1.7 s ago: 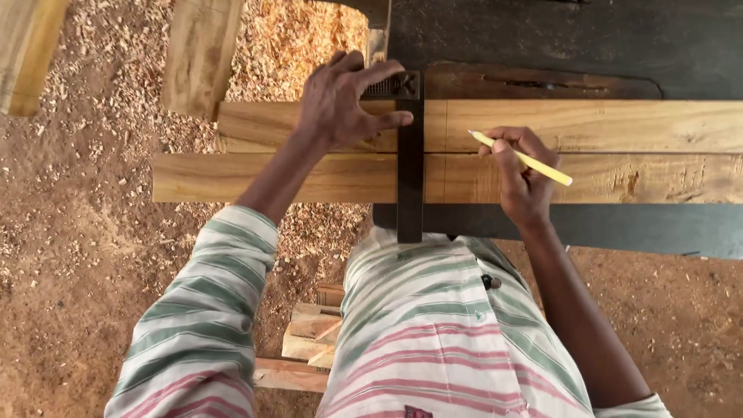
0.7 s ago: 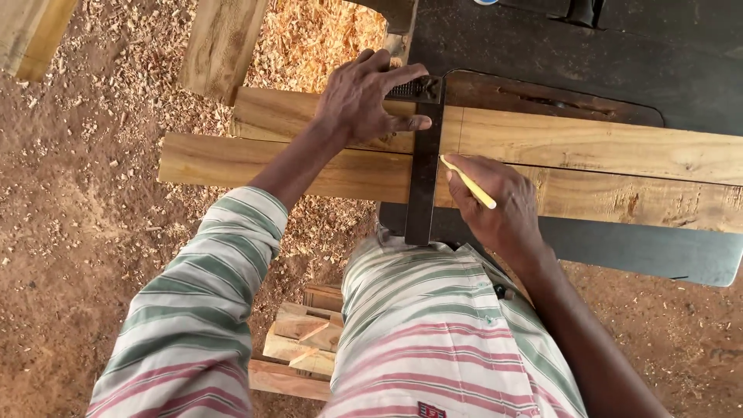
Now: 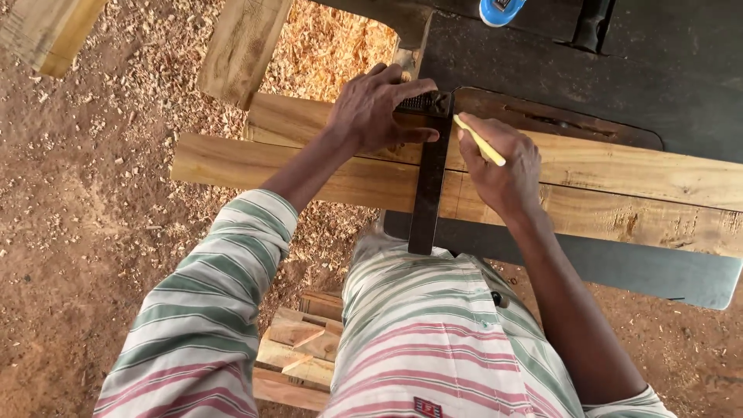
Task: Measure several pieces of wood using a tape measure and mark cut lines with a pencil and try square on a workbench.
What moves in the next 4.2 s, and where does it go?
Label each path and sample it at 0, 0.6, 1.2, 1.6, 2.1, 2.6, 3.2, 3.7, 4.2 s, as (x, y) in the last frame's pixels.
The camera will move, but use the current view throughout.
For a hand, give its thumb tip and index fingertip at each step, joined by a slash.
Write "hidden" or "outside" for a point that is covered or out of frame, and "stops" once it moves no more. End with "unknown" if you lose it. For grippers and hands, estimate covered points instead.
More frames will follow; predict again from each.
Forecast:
black metal try square: (432, 157) (406, 140) (314, 137) (291, 99) (276, 152) (436, 102) (468, 145) (472, 150) (474, 150)
yellow pencil: (479, 140) (463, 178) (686, 192) outside hidden hidden (593, 125) (532, 139) (535, 150)
long tapered wooden plank: (546, 160) (546, 160) (491, 161) (535, 174) (572, 147) (563, 138) (548, 124) (623, 139) (608, 133)
left hand: (435, 145)/(430, 82) (395, 116)/(392, 84) (265, 118)/(253, 126) (244, 98)/(227, 107) (278, 89)/(251, 71) (390, 83)/(381, 55) (467, 136)/(479, 65) (472, 137)/(481, 69) (473, 135)/(480, 65)
right hand: (462, 134)/(464, 116) (451, 168)/(450, 153) outside (737, 185)/outside unknown

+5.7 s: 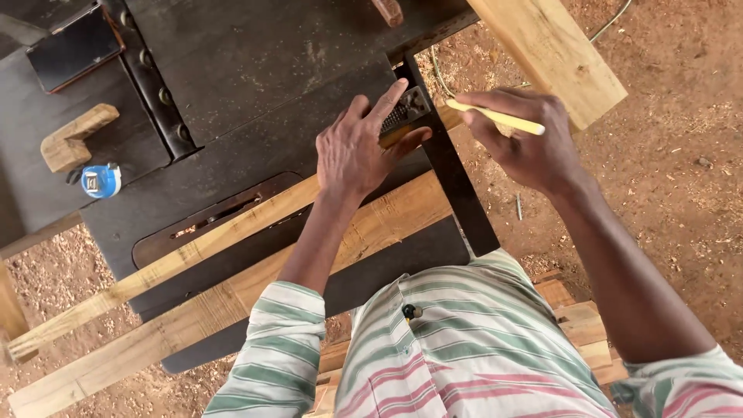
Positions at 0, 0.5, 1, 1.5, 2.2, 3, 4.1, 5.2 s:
black metal try square: (441, 153) (443, 156) (442, 160) (320, 189) (345, 238) (444, 199) (368, 232) (419, 189)
yellow pencil: (496, 116) (499, 150) (518, 127) (476, 113) (465, 153) (452, 156) (458, 174) (563, 155)
long tapered wooden plank: (250, 223) (245, 229) (237, 237) (263, 228) (275, 292) (280, 315) (228, 289) (240, 273)
left hand: (432, 142)/(398, 82) (434, 143)/(401, 87) (430, 146)/(397, 92) (279, 170)/(252, 174) (313, 194)/(285, 210) (405, 150)/(373, 149) (343, 211)/(308, 202) (404, 180)/(365, 133)
right hand: (473, 115)/(467, 104) (466, 143)/(463, 136) (484, 133)/(475, 119) (500, 157)/(459, 114) (458, 215)/(443, 142) (464, 216)/(431, 136) (446, 221)/(429, 163) (525, 144)/(521, 137)

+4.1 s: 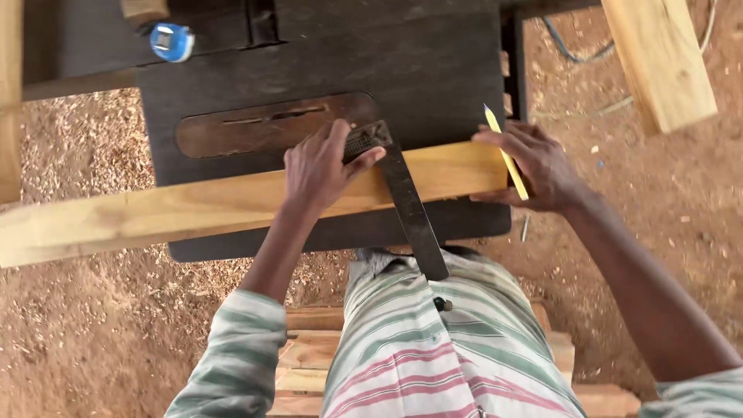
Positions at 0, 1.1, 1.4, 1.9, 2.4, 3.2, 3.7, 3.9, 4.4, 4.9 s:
black metal try square: (401, 186) (465, 156) (465, 158) (466, 161) (307, 183) (127, 131) (141, 126) (145, 123) (162, 132) (150, 134)
yellow pencil: (506, 152) (625, 149) (546, 118) (524, 193) (447, 169) (258, 44) (189, 59) (173, 81) (221, 212) (180, 132)
long tapered wooden plank: (250, 201) (269, 187) (263, 188) (248, 196) (279, 204) (208, 102) (187, 96) (184, 98) (199, 98) (178, 99)
long wooden plank with rough saw marks: (213, 221) (213, 221) (213, 221) (213, 221) (213, 221) (213, 221) (213, 221) (213, 221) (172, 231) (56, 227)
left hand: (386, 156)/(349, 141) (456, 140)/(427, 86) (456, 142)/(429, 86) (452, 146)/(424, 91) (286, 154)/(260, 131) (94, 106)/(79, 99) (122, 106)/(91, 74) (120, 104)/(95, 75) (126, 108)/(122, 95) (133, 125)/(107, 82)
right hand: (478, 197)/(481, 134) (591, 130)/(588, 124) (520, 112)/(513, 102) (500, 187)/(493, 176) (415, 195)/(423, 150) (280, 139)/(268, 60) (172, 98)/(190, 48) (159, 116)/(165, 65) (225, 250)/(199, 188) (159, 118)/(172, 108)

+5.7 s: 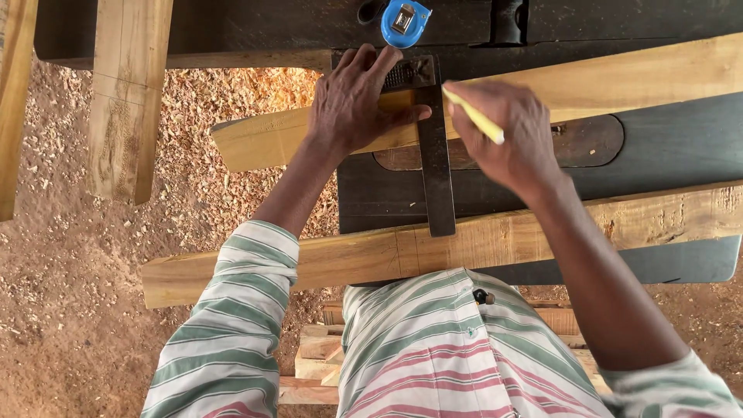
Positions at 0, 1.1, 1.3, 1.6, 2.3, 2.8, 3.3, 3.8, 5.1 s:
black metal try square: (432, 130) (426, 125) (427, 100) (451, 130) (460, 159) (461, 157) (458, 156) (685, 144) outside
yellow pencil: (474, 115) (522, 93) (539, 77) (548, 129) (565, 112) (504, 137) (508, 158) outside outside
long tapered wooden plank: (534, 93) (503, 107) (510, 86) (515, 120) (510, 108) (534, 100) (519, 105) (570, 110) (606, 110)
left hand: (427, 124)/(395, 55) (416, 102)/(383, 65) (412, 71)/(368, 38) (434, 97)/(394, 59) (439, 129)/(417, 72) (439, 129)/(414, 73) (437, 128)/(412, 74) (580, 120)/(549, 70) outside
right hand: (455, 107)/(449, 96) (500, 147)/(503, 74) (496, 132)/(518, 71) (514, 135)/(532, 135) (557, 95)/(542, 75) (482, 131)/(475, 118) (486, 147)/(480, 134) outside outside

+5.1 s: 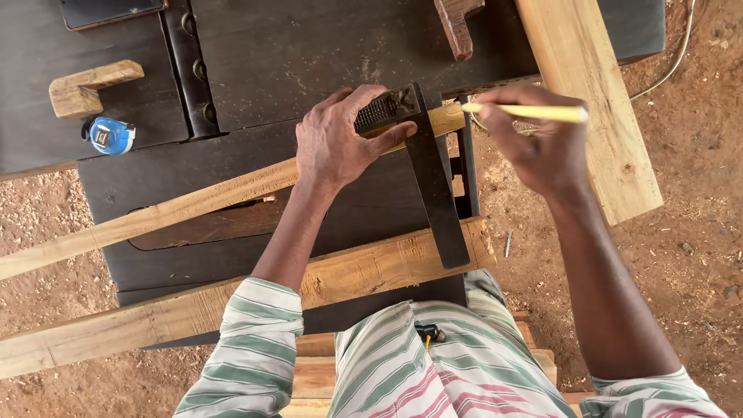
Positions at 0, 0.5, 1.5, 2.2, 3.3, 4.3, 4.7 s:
black metal try square: (427, 160) (435, 163) outside (228, 36) stops
yellow pencil: (525, 111) (494, 162) outside (415, 173) (248, 70) (271, 76) (271, 76)
long tapered wooden plank: (232, 192) (229, 193) (184, 212) (149, 267) (190, 250) (126, 265) (124, 264)
reddish-brown wooden marking gauge: (457, 21) (457, 21) (457, 21) (457, 21) (157, 190) (117, 270) (134, 255)
left hand: (416, 135)/(382, 95) (418, 139)/(384, 102) (126, 184)/(46, 198) (51, 265)/outside (58, 242)/(32, 257) (57, 241)/outside (62, 246)/outside
right hand: (494, 102)/(490, 100) (455, 153)/(450, 142) (307, 39)/(290, 13) (331, 245)/(321, 207) (179, 198)/(155, 180) (140, 305)/(118, 289) (151, 286)/(134, 274)

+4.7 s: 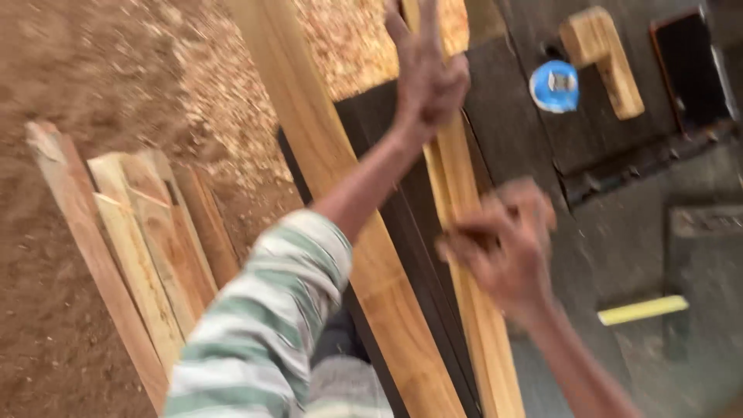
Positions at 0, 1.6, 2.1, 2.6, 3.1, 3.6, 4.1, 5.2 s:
long tapered wooden plank: (453, 174) (465, 279) (476, 281) (473, 268) (477, 294) (480, 279) (412, 299) (691, 274)
reddish-brown wooden marking gauge: (497, 229) (513, 388) outside (517, 379) outside outside (635, 402) (679, 258)
left hand: (449, 55)/outside (489, 198)/(476, 184) (499, 194)/(488, 170) (494, 194)/(486, 173) (522, 341)/(488, 291) (443, 280)/(515, 253) (346, 321)/(370, 255) (602, 285)/(659, 254)
right hand: (440, 229)/(456, 209) outside outside outside outside outside outside (732, 284)/outside

